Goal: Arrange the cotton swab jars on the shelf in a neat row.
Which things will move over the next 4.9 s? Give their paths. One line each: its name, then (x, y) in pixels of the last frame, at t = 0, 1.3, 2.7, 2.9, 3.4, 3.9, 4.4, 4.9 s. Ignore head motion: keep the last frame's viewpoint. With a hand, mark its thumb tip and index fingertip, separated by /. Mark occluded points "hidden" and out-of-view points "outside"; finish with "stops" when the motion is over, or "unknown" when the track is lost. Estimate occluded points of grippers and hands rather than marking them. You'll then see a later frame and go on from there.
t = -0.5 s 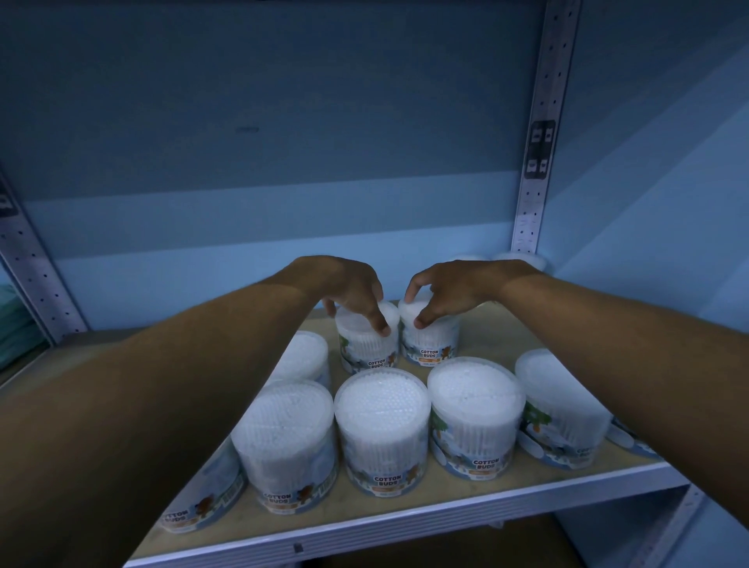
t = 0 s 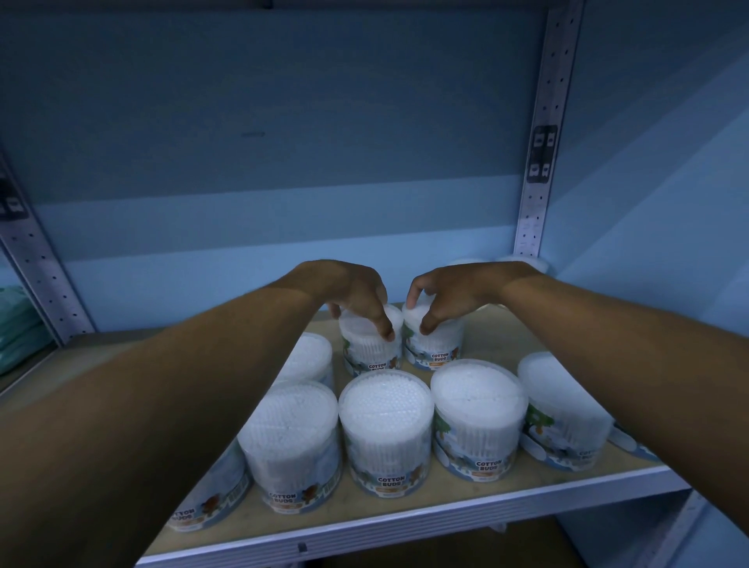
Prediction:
clear round cotton swab jar: (371, 340) (374, 351) (393, 365) stops
clear round cotton swab jar: (433, 336) (443, 344) stops
clear round cotton swab jar: (468, 261) (468, 261) (468, 261) (468, 261) (468, 261) (489, 289) (497, 292) (525, 307)
clear round cotton swab jar: (523, 263) (523, 263) (523, 263) (523, 263) (523, 263) (524, 289) (529, 291) (561, 306)
left hand: (394, 336)/(383, 308) (405, 355)/(388, 324) (439, 303)/(428, 273) (459, 304)/(449, 274) (484, 289)/(474, 248) (491, 285)/(473, 258) (490, 289)/(474, 268) (495, 310)/(487, 287)
right hand: (419, 328)/(407, 306) (425, 349)/(411, 321) (483, 298)/(475, 299) (511, 293)/(493, 290) (510, 274)/(513, 242) (500, 275)/(501, 249) (504, 279)/(500, 255) (522, 296)/(516, 279)

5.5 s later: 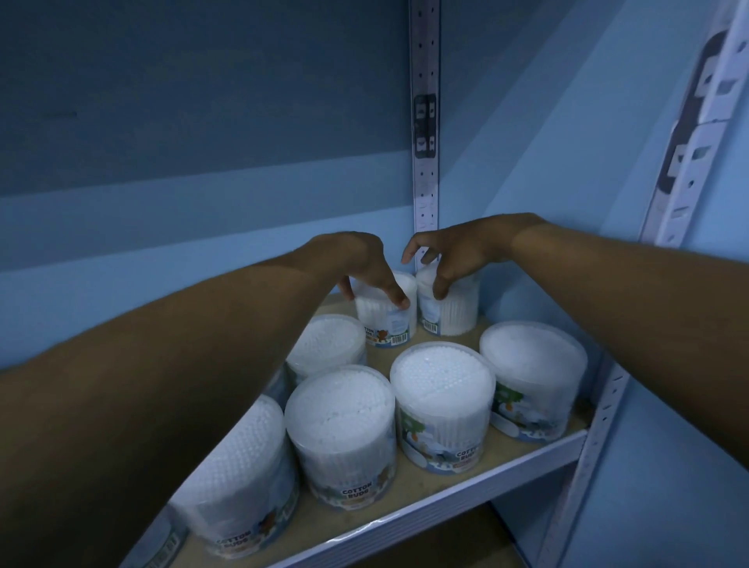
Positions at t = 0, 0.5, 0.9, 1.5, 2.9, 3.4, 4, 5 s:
clear round cotton swab jar: (386, 309) (386, 309) (386, 317) (385, 317) (388, 320) (391, 327) (396, 332) (399, 335)
clear round cotton swab jar: (448, 301) (444, 301) (436, 305) (434, 307) (437, 311) (449, 319) (472, 329) (499, 338)
left hand: (409, 306)/(377, 276) (398, 308)/(387, 268) (417, 306)/(373, 284) (409, 305)/(386, 279) (426, 303)/(388, 280) (431, 311)/(390, 291) (442, 329)/(395, 296) (450, 336)/(396, 303)
right hand: (432, 300)/(405, 263) (425, 292)/(424, 269) (441, 297)/(419, 280) (431, 297)/(433, 274) (432, 298)/(413, 274) (441, 308)/(419, 282) (452, 321)/(425, 291) (463, 333)/(433, 300)

